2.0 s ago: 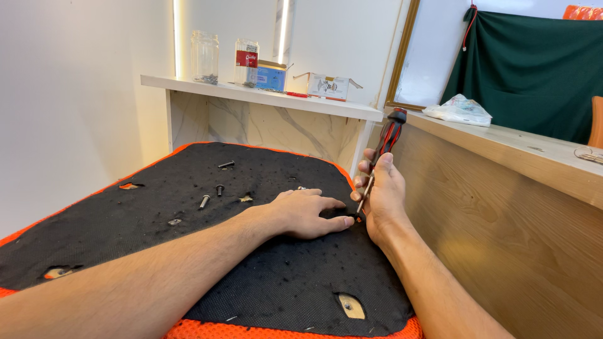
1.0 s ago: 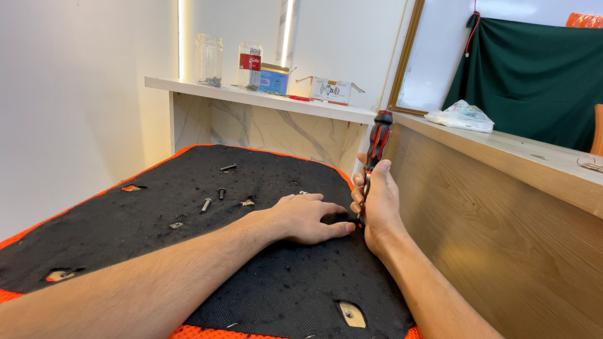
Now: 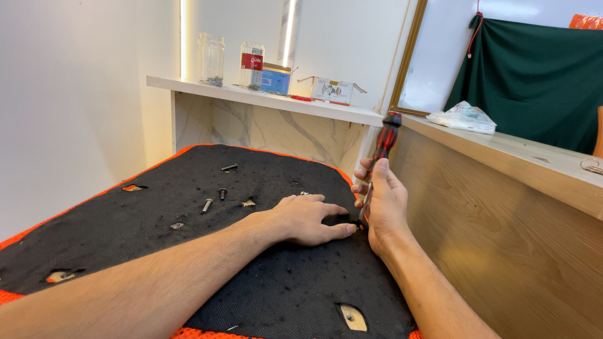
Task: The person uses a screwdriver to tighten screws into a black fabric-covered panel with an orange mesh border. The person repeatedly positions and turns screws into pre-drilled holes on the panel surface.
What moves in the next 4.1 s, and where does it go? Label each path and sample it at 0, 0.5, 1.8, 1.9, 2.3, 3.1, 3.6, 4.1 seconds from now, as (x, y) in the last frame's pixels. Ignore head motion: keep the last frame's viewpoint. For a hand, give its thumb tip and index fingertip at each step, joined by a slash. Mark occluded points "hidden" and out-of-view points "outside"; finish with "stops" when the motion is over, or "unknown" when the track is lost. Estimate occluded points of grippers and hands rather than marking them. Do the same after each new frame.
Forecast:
red and black screwdriver: (381, 153) (367, 153) (382, 157) (378, 155) (382, 157) (372, 155) (365, 154) (376, 156)
right hand: (385, 160)/(363, 163) (370, 160)/(355, 164) (389, 161)/(365, 162) (383, 160)/(361, 160) (388, 161)/(365, 163) (366, 161)/(361, 163) (359, 161)/(359, 163) (359, 167)/(363, 158)

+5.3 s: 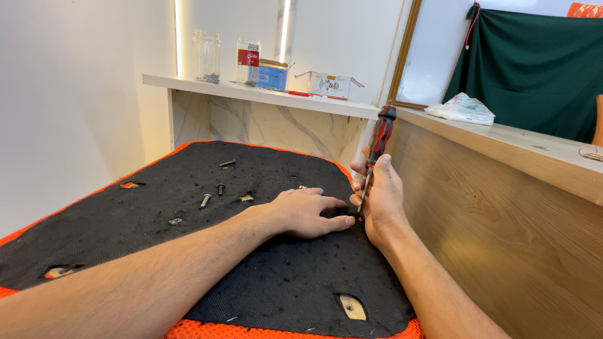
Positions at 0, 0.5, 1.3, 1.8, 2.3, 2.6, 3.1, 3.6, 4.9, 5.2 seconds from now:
right hand: (384, 156)/(365, 154) (392, 156)/(369, 155) (370, 155)/(366, 157) (376, 155)/(366, 157) (361, 155)/(359, 160) (377, 147)/(350, 155) (387, 150)/(360, 153) (379, 153)/(358, 158) (377, 156)/(359, 159) (367, 157)/(360, 160)

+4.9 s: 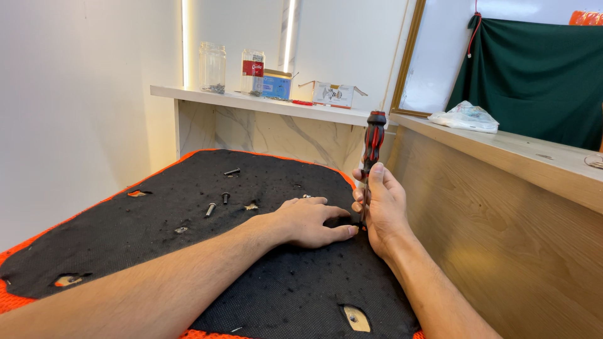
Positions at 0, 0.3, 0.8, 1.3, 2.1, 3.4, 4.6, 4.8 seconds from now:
red and black screwdriver: (370, 156) (371, 156) (368, 157) (390, 158) (381, 155) (375, 154) (373, 153) (370, 154)

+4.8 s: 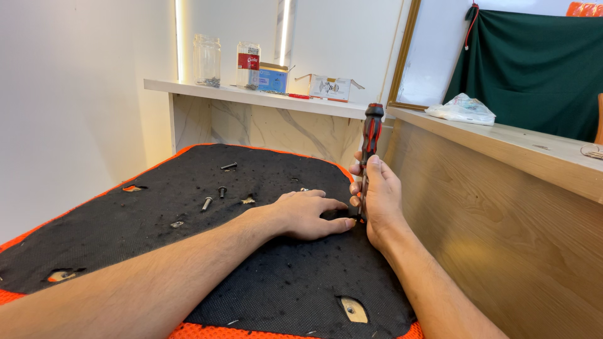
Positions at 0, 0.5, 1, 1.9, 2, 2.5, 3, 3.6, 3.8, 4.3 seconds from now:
red and black screwdriver: (368, 149) (379, 149) (380, 151) (390, 150) (382, 152) (384, 150) (377, 150) (372, 148) (386, 152) (368, 148)
right hand: (375, 155)/(358, 155) (386, 153)/(360, 157) (388, 154)/(362, 157) (391, 156)/(370, 160) (391, 155)/(366, 157) (391, 155)/(363, 156) (386, 153)/(359, 157) (374, 152)/(362, 157) (374, 157)/(363, 162) (373, 155)/(358, 163)

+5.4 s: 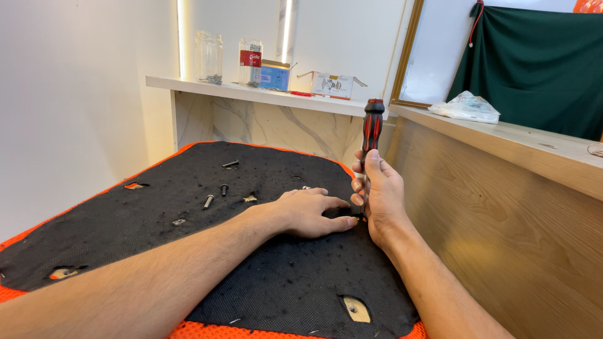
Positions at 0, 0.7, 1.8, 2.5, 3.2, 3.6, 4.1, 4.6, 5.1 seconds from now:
red and black screwdriver: (370, 145) (400, 149) (377, 147) (393, 149) (382, 147) (387, 148) (395, 149) (397, 153) (392, 151)
right hand: (374, 150)/(360, 157) (394, 153)/(378, 159) (378, 152)/(365, 154) (375, 151)/(368, 159) (388, 152)/(365, 156) (387, 153)/(367, 156) (397, 154)/(376, 157) (400, 156)/(383, 155) (397, 154)/(377, 155)

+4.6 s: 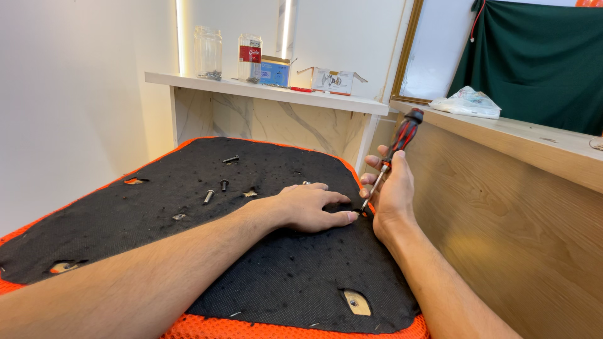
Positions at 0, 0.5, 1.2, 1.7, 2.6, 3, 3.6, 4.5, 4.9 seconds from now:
red and black screwdriver: (397, 148) (392, 146) (389, 144) (385, 143) (385, 143) (385, 144) (376, 143) (397, 144) (390, 144)
right hand: (399, 151)/(382, 150) (397, 149)/(376, 151) (381, 150)/(376, 153) (379, 147)/(373, 154) (386, 149)/(372, 150) (391, 149)/(368, 150) (383, 151)/(365, 148) (392, 147)/(373, 152) (379, 146)/(372, 154)

